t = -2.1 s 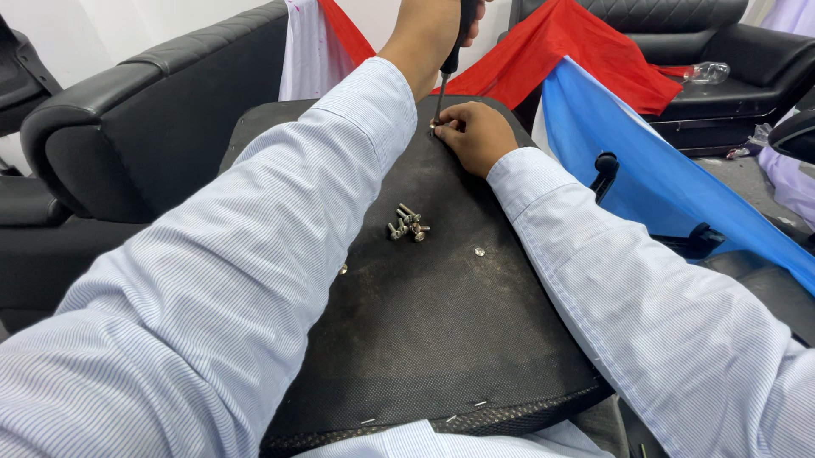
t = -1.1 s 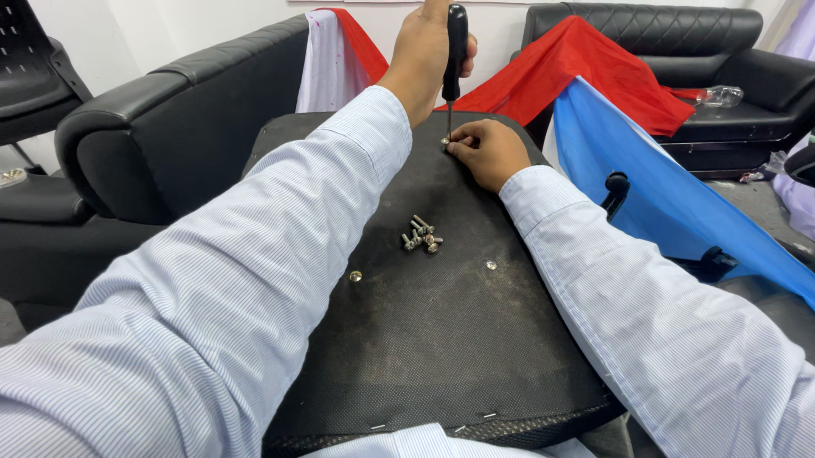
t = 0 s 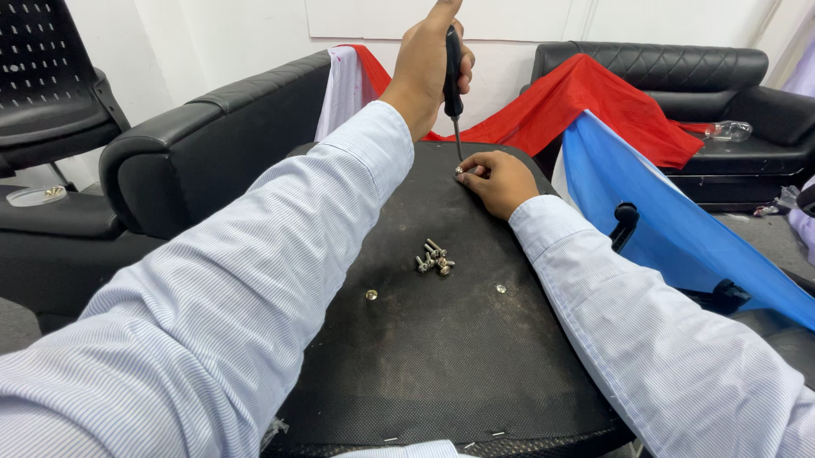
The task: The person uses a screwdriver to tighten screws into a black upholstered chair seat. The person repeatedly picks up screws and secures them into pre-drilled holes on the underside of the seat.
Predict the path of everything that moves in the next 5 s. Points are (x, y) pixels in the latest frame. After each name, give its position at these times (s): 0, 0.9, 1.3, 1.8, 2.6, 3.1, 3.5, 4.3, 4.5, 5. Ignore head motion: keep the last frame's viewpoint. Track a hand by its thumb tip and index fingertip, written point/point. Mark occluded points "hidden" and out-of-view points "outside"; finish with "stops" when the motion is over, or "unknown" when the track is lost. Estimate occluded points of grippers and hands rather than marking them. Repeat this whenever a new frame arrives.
black-handled screwdriver: (452, 98) (464, 111) (467, 109) (470, 109) (473, 113) (470, 109) (477, 99) (491, 108) (467, 112) (475, 108)
left hand: outside/(453, 45) outside/(482, 68) outside/(487, 66) (484, 18)/(485, 54) (489, 36)/(499, 69) (479, 55)/(483, 81) (497, 97)/(480, 101) (480, 134)/(481, 123) (474, 136)/(470, 139) (476, 130)/(473, 130)
right hand: (459, 179)/(463, 174) (459, 179)/(463, 173) (459, 180)/(463, 175) (457, 179)/(464, 177) (458, 175)/(464, 174) (465, 158)/(463, 155) (467, 159)/(469, 156) (473, 162)/(474, 153) (466, 162)/(469, 158) (493, 135)/(500, 128)

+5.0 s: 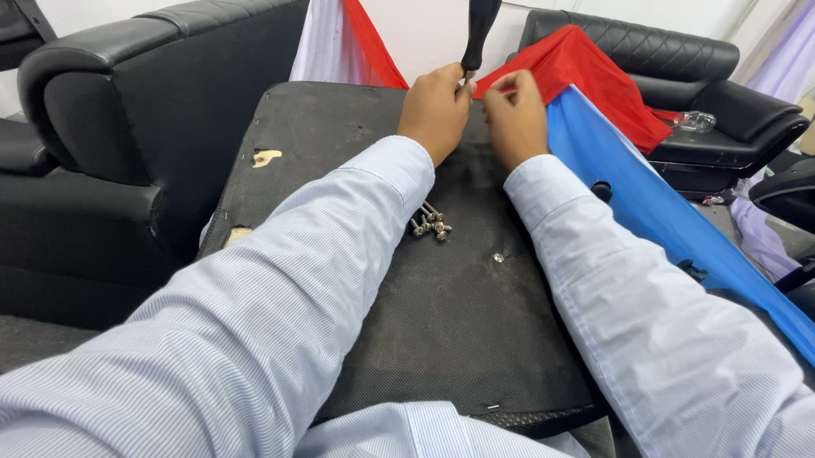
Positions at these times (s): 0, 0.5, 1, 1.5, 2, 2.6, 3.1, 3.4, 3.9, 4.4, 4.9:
black-handled screwdriver: (474, 53) (476, 40) (490, 31) (493, 41) (486, 42) (485, 33) (483, 36) (481, 35) (489, 40) (484, 38) (480, 41)
left hand: (472, 79)/(469, 79) (473, 66)/(474, 79) (464, 109)/(467, 101) (457, 114)/(459, 113) (452, 110)/(457, 116) (466, 126)/(455, 117) (461, 115)/(457, 119) (459, 116)/(455, 121) (465, 127)/(453, 127) (470, 131)/(454, 118) (474, 134)/(456, 119)

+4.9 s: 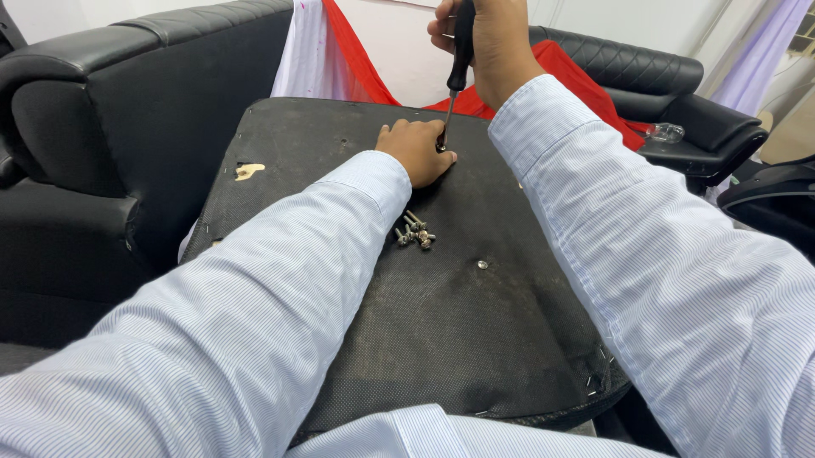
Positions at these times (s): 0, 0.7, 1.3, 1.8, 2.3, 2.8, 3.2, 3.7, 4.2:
right hand: outside/(453, 8) outside/(465, 7) outside/(464, 19) outside/(450, 17) outside/(465, 14) outside/(464, 1) outside/(454, 1) outside outside

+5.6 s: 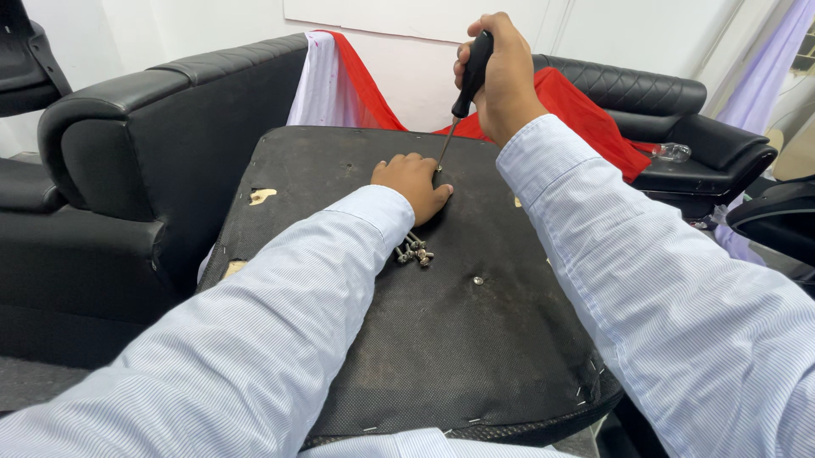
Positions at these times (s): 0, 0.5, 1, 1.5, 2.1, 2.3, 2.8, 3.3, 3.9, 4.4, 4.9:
black-handled screwdriver: (465, 99) (463, 98) (467, 101) (467, 102) (460, 95) (455, 96) (456, 99) (457, 102) (461, 106) (473, 82) (464, 92)
right hand: (487, 23)/(474, 35) (491, 28)/(470, 34) (497, 21)/(480, 34) (493, 29)/(480, 37) (486, 23)/(460, 37) (477, 20)/(455, 34) (475, 23)/(456, 41) (477, 26)/(457, 44) (479, 28)/(460, 49) outside/(486, 18) (490, 9)/(471, 33)

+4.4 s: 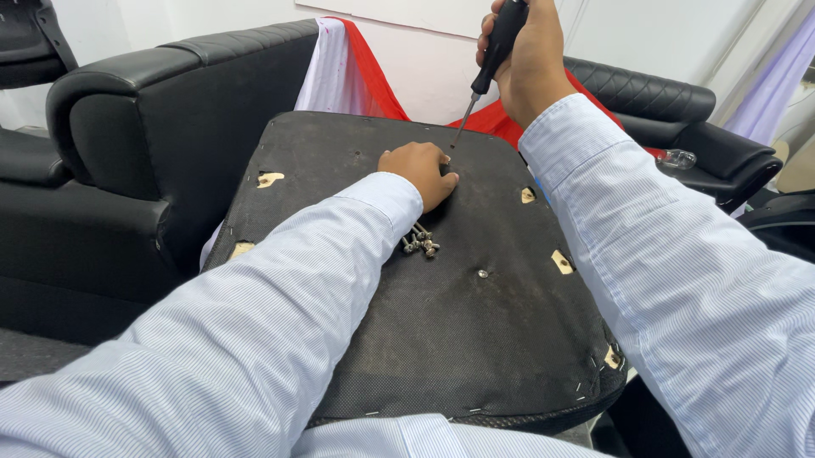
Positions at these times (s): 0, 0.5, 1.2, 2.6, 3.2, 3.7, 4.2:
black-handled screwdriver: (485, 76) (476, 86) (474, 91) (480, 88) (476, 89) (474, 87) (468, 85)
right hand: outside/(502, 11) (506, 1)/(486, 26) (487, 10)/(484, 13) (505, 9)/(497, 25) (499, 10)/(486, 20) (495, 4)/(481, 18) (484, 13)/(478, 13)

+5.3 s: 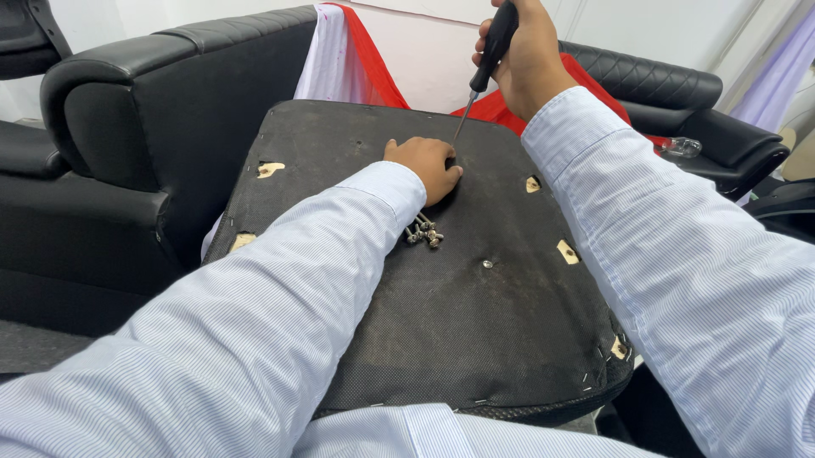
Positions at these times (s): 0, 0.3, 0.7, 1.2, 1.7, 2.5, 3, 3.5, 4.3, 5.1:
right hand: outside/(496, 8) outside/(490, 12) outside/(499, 6) outside/(485, 11) outside/(484, 10) outside/(481, 4) outside/(477, 5) outside/(492, 4) outside/(486, 20) outside/(499, 14)

